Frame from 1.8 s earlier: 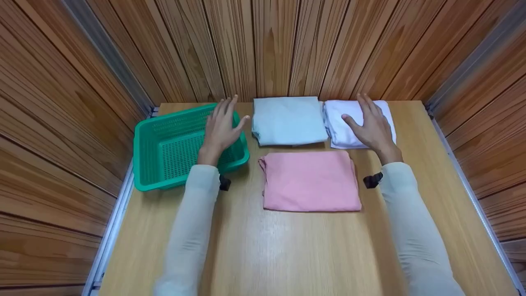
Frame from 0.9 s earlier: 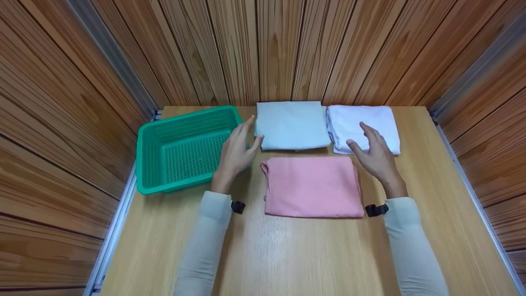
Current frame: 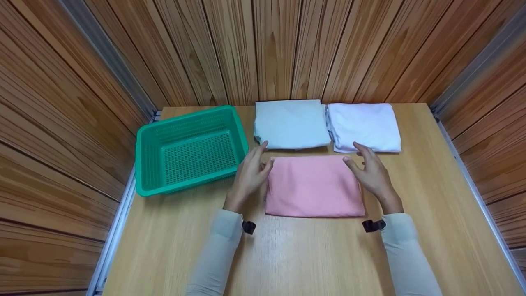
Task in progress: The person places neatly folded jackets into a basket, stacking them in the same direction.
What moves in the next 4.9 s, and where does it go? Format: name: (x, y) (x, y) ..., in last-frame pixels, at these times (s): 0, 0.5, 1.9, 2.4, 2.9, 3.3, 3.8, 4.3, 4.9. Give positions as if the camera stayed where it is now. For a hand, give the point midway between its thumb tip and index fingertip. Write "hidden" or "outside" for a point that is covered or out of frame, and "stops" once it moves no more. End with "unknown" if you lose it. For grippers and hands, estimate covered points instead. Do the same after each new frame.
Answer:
folded pink jacket: (315, 187) (315, 187) (313, 188) (311, 190) (308, 189) (308, 188) (308, 189) (311, 181) (309, 166)
left hand: (275, 150) (280, 161) (280, 170) (278, 168) (283, 171) (285, 174) (283, 174) (285, 168) (281, 153)
right hand: (354, 151) (352, 157) (350, 172) (347, 171) (340, 172) (338, 174) (336, 177) (342, 172) (343, 157)

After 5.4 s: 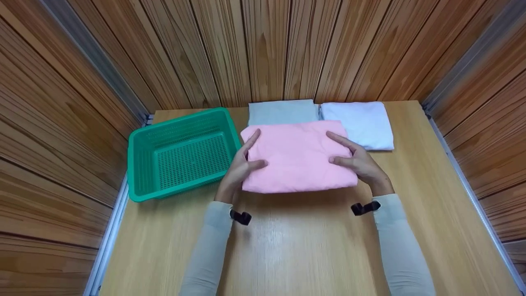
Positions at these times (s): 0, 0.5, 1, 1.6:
folded pink jacket: (298, 157) (287, 149) (274, 141) (256, 137)
left hand: (267, 145) (256, 138) (243, 132) (225, 128)
right hand: (331, 147) (321, 137) (308, 129) (291, 122)

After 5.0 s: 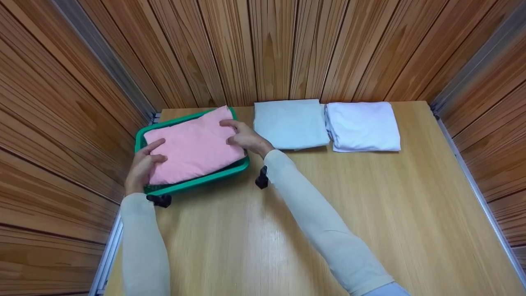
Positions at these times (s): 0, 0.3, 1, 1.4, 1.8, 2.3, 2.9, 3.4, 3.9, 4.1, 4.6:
left hand: (169, 148) (171, 153) (171, 158) (166, 156) (166, 156) (176, 145) (200, 135) (219, 131) (236, 127) (243, 125) (258, 122)
right hand: (227, 133) (225, 138) (228, 147) (230, 146) (232, 141) (246, 135) (261, 130) (281, 128) (298, 124) (304, 122) (317, 118)

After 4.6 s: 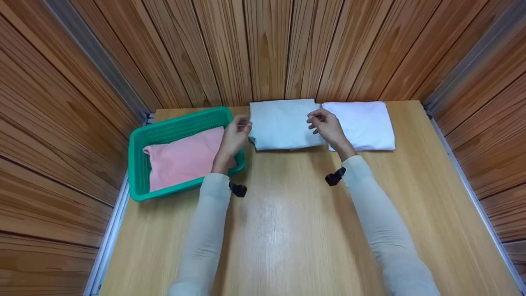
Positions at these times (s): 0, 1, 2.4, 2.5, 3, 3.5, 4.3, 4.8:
folded pale blue jacket: (285, 125) (285, 125) (286, 132) (287, 134) (288, 140) (289, 146) stops
left hand: (254, 121) (270, 130) (272, 146) (272, 148) (272, 156) (271, 164) (264, 162) (260, 153)
right hand: (313, 117) (323, 125) (325, 140) (325, 141) (326, 149) (328, 156) (328, 157) (328, 147)

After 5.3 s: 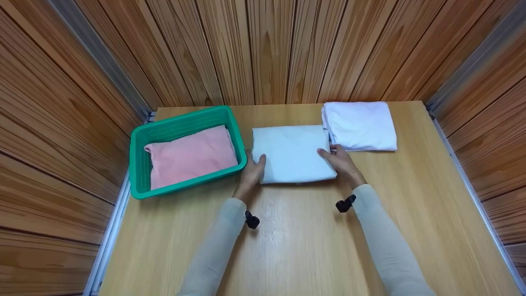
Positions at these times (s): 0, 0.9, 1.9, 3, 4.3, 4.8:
folded pale blue jacket: (293, 155) (295, 162) (296, 167) (298, 167) (303, 152) (301, 147)
left hand: (259, 152) (266, 149) (274, 158) (279, 161) (281, 145) (278, 140)
right hand: (329, 149) (324, 149) (322, 158) (324, 160) (333, 144) (332, 139)

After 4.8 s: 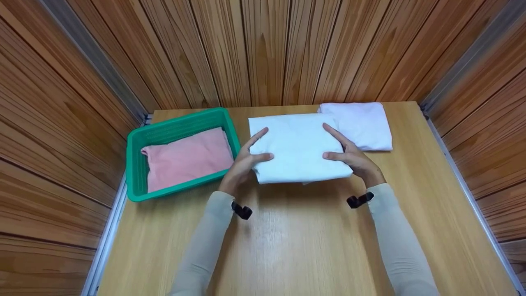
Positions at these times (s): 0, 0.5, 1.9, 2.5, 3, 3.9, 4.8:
folded pale blue jacket: (298, 148) (292, 147) (252, 139) (232, 141) (219, 141) (200, 141) (188, 146)
left hand: (274, 141) (269, 139) (228, 134) (207, 136) (192, 139) (176, 138) (163, 144)
right hand: (328, 140) (322, 138) (281, 127) (262, 127) (248, 127) (228, 126) (217, 134)

